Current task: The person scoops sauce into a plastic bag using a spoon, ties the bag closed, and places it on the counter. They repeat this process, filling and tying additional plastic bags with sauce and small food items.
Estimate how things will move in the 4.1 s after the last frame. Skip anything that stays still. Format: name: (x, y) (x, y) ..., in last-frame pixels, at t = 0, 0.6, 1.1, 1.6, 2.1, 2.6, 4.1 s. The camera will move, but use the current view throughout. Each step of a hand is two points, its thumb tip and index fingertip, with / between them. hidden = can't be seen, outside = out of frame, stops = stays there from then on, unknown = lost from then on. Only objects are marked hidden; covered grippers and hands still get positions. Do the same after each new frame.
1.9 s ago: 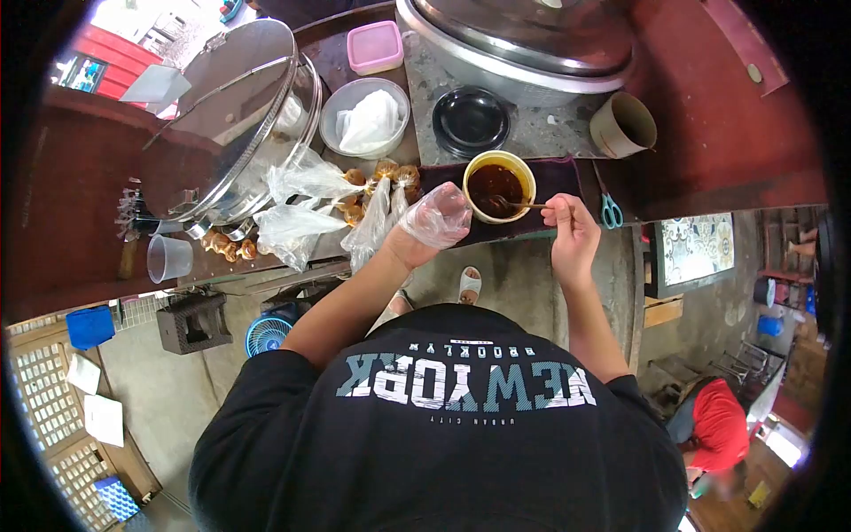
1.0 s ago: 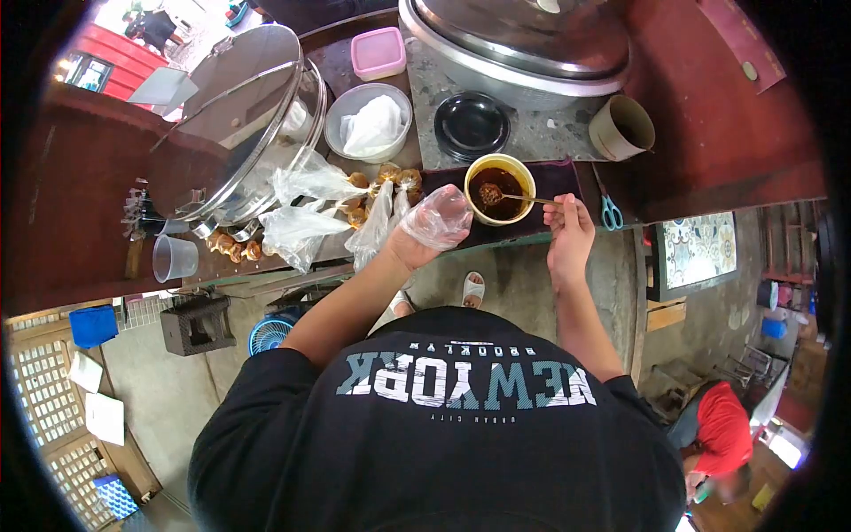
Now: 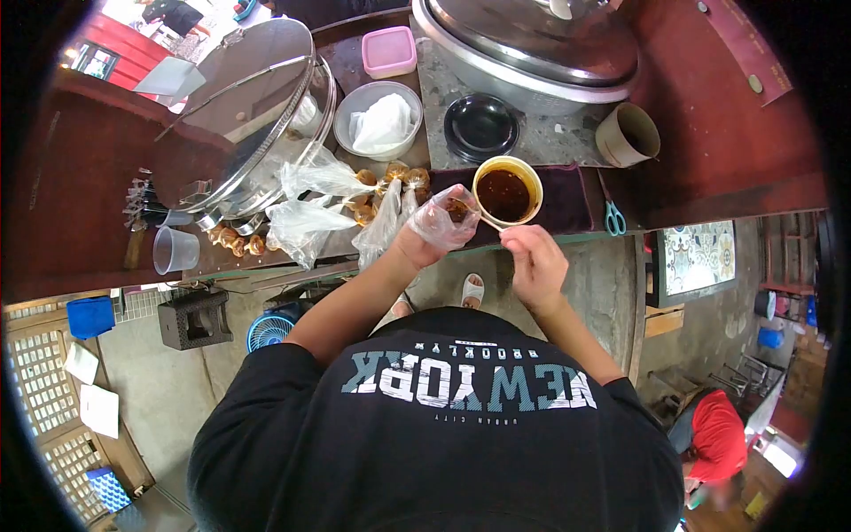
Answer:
long metal spoon: (484, 218) (530, 190) (517, 194) (522, 194) (496, 209) (519, 194) (509, 199)
right hand: (507, 240)/(508, 232) (574, 199)/(562, 198) (566, 197)/(552, 198) (574, 202)/(563, 202) (549, 214)/(535, 213) (577, 202)/(566, 201) (568, 206)/(555, 205)

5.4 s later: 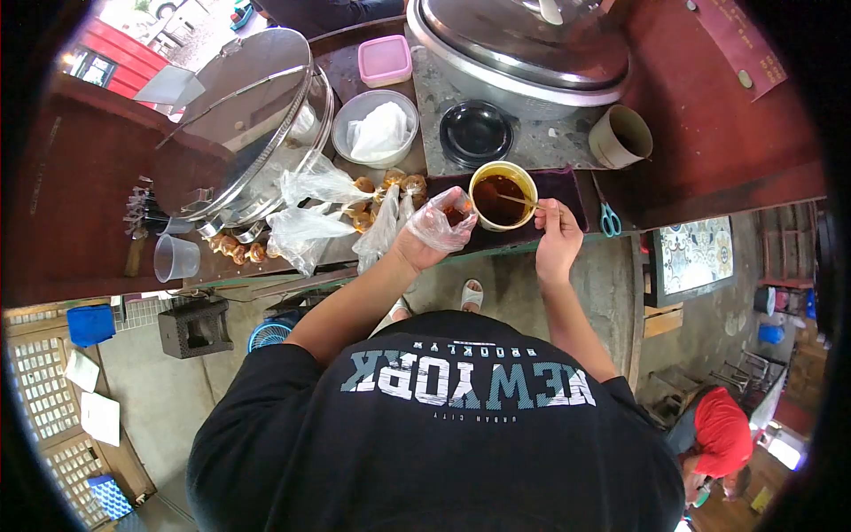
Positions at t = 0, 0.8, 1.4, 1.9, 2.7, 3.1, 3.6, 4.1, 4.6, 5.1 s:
long metal spoon: (513, 199) (518, 200) (490, 215) (523, 197) (518, 233) stops
clear plastic sauce bag: (443, 221) (443, 221) (442, 222) (442, 222) (393, 216) (353, 225) (370, 225) (393, 173) (343, 235) (340, 225)
left hand: (433, 202)/(455, 190) (428, 201)/(456, 191) (432, 202)/(458, 194) (435, 202)/(456, 190) (384, 188)/(403, 183) (340, 226)/(375, 198) (373, 236)/(368, 180) (383, 190)/(366, 168) (358, 272)/(378, 219) (365, 222)/(365, 206)
right hand: (553, 201)/(542, 201) (570, 206)/(559, 206) (539, 226)/(528, 224) (578, 203)/(565, 201) (445, 219)/(423, 228) (393, 206)/(386, 213) (389, 188)/(375, 181) (369, 214)/(374, 198) (353, 259)/(383, 279) (357, 285)/(365, 289)

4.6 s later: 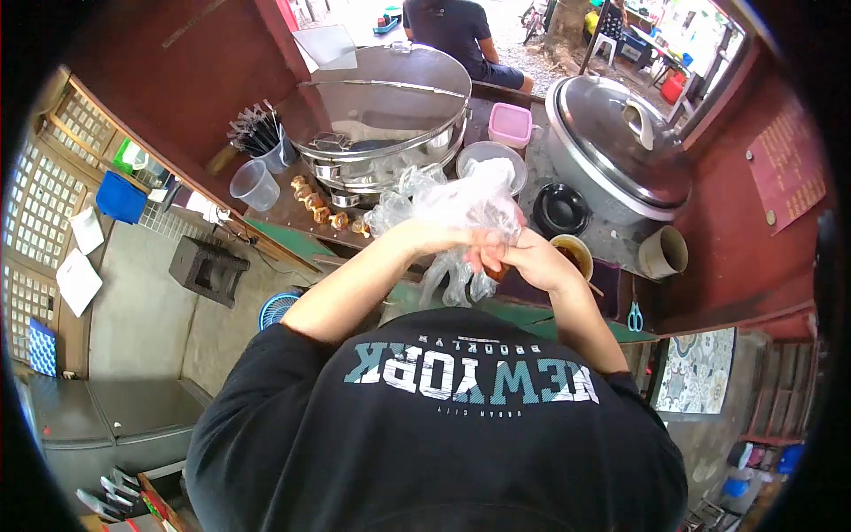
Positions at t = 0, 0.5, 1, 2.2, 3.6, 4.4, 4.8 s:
clear plastic sauce bag: (487, 218) (487, 211) (497, 200) (486, 236) (488, 242) (472, 241) (492, 235)
left hand: (497, 242)/(511, 221) (515, 213)/(510, 207) (504, 191)/(495, 176) (474, 257)/(491, 231) (476, 245)/(472, 238) (491, 260)/(488, 258) (494, 260)/(485, 254)
right hand: (486, 238)/(491, 267) (475, 260)/(470, 270) (479, 224)/(472, 229) (491, 250)/(489, 268) (488, 256)/(490, 250) (486, 237)/(481, 228) (493, 240)/(495, 232)

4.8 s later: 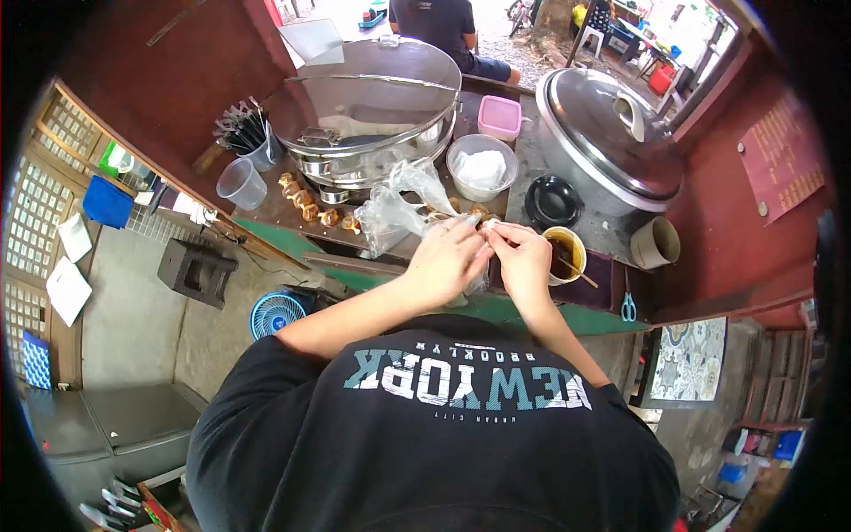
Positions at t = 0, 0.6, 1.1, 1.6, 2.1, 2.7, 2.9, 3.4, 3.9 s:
clear plastic sauce bag: (487, 229) (485, 261) (445, 271) (472, 276) (483, 271) (482, 268) (473, 271) (492, 248) (502, 252)
left hand: (489, 254)/(480, 248) (481, 255)/(466, 249) (457, 296)/(451, 269) (470, 287)/(464, 262) (480, 289)/(467, 272) (473, 285)/(467, 268) (466, 287)/(456, 267) (480, 267)/(465, 262) (496, 258)/(499, 251)
right hand: (488, 234)/(489, 225) (475, 305)/(467, 270) (502, 321)/(457, 278) (484, 262)/(482, 256) (483, 280)/(500, 255) (481, 266)/(473, 250) (480, 268)/(475, 259) (493, 248)/(492, 238) (504, 247)/(505, 236)

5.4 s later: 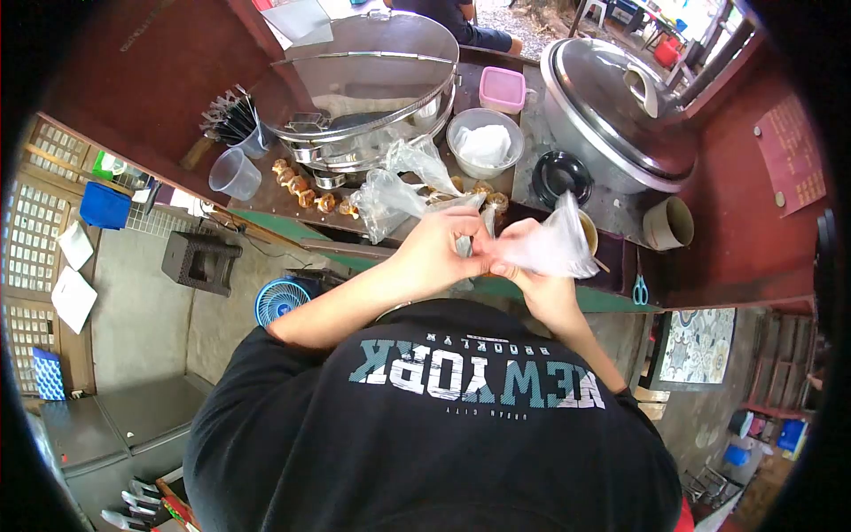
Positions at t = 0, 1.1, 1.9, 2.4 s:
clear plastic sauce bag: (543, 247) (554, 254) (588, 219) (599, 226)
left hand: (496, 265)/(488, 254) (492, 315)/(485, 307) (482, 272)/(507, 244) (447, 234)/(490, 213)
right hand: (494, 259)/(494, 244) (526, 288)/(513, 300) (571, 240)/(557, 247) (584, 247)/(569, 254)

